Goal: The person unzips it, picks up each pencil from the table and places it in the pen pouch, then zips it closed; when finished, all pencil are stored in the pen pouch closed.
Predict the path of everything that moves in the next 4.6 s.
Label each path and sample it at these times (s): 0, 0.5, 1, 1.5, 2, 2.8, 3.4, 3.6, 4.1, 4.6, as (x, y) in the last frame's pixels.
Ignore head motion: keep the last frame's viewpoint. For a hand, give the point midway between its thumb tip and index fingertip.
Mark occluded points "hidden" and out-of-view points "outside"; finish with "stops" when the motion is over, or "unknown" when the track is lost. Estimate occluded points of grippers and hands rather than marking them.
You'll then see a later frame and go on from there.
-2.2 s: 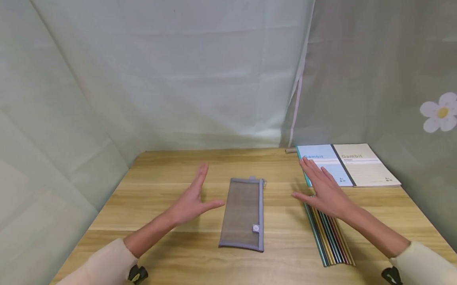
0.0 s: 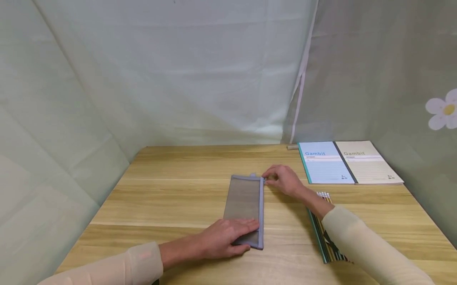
gray mesh zipper pen pouch: (243, 210) (244, 207) (244, 203) (244, 203) (245, 198) (246, 193) (237, 185) (235, 181) (234, 180) (241, 186)
left hand: (248, 236) (247, 236) (244, 231) (243, 229) (241, 220) (232, 196) (218, 178) (211, 173) (199, 167) (197, 175)
right hand: (257, 181) (258, 181) (257, 182) (258, 183) (257, 182) (257, 184) (260, 183) (262, 182) (267, 182) (274, 181)

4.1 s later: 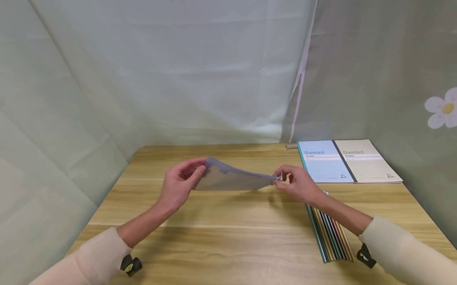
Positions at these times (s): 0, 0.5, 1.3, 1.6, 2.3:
gray mesh zipper pen pouch: (234, 180) (241, 186) (246, 192) stops
left hand: (198, 167) (196, 174) (199, 185) (200, 181) (244, 153)

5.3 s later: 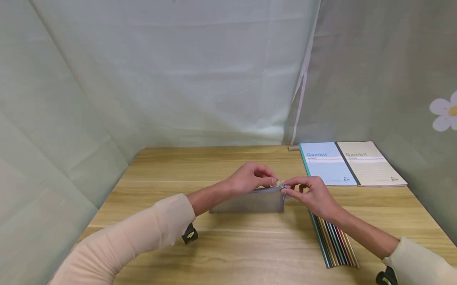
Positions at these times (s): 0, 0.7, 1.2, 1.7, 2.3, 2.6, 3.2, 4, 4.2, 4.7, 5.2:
gray mesh zipper pen pouch: (248, 202) (247, 206) (246, 213) (246, 215) (249, 214) (252, 208) (255, 206) (260, 203) stops
left hand: (269, 182) (265, 190) (264, 194) (266, 186) (253, 190) (237, 188) (216, 185) (200, 187) (201, 188) (214, 174) (235, 180)
right hand: (275, 192) (275, 194) (273, 195) (273, 195) (279, 198) (284, 198) (289, 198) stops

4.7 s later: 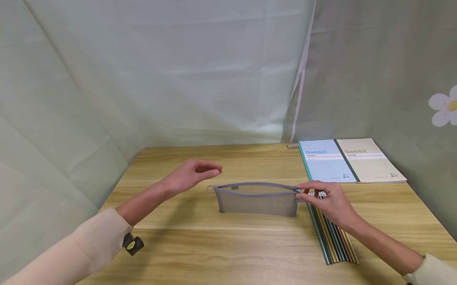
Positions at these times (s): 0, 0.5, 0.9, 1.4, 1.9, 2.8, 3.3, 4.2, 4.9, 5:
gray mesh zipper pen pouch: (257, 200) (257, 200) (256, 200) (255, 200) (251, 203) (249, 210) (232, 199) (230, 200) (233, 202) (234, 202)
left hand: (212, 172) (234, 178) (240, 185) (241, 187) (239, 193) (233, 197) (216, 188) (216, 199) (222, 207) (223, 208)
right hand: (290, 194) (290, 194) (288, 194) (288, 194) (284, 195) (294, 192) (303, 192) (314, 198) (316, 199) (318, 197)

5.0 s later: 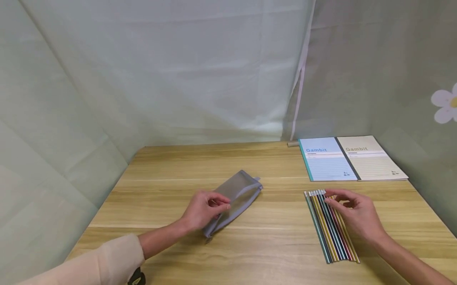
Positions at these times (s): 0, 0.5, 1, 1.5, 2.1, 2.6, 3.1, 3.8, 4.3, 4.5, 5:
gold pencil with silver tip: (343, 224) (343, 224) (343, 224) (344, 225) (344, 221) (344, 219) (344, 216) (342, 204) (317, 210) (301, 214) (274, 219)
left hand: (222, 207) (225, 208) (225, 209) (224, 209) (224, 209) (224, 209) (225, 209) (225, 208) (228, 206) (230, 206) (233, 207)
right hand: (319, 196) (328, 198) (332, 204) (333, 205) (333, 205) (330, 203) (334, 201) (334, 185) (307, 190) (292, 195) (264, 201)

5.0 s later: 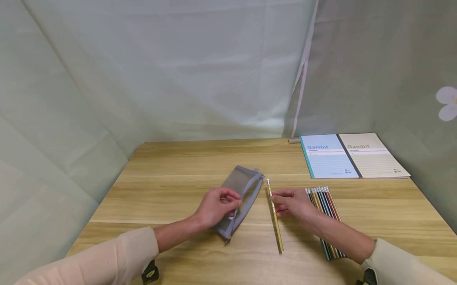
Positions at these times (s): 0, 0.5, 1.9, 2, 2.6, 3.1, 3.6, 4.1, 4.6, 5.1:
gray mesh zipper pen pouch: (239, 199) (241, 202) (242, 202) (242, 202) (243, 202) (244, 192) (238, 188) (233, 189) (233, 191) (234, 197)
gold pencil with silver tip: (275, 215) (261, 213) (243, 189) (243, 189) (243, 188) (239, 188) (234, 187) (230, 188) hidden hidden
left hand: (233, 203) (236, 204) (240, 203) (239, 202) (240, 201) (231, 185) (222, 181) (216, 182) (218, 185) (222, 191)
right hand: (264, 198) (252, 195) (244, 187) (244, 188) (241, 185) (255, 177) (293, 172) (320, 180) (326, 198) (329, 202)

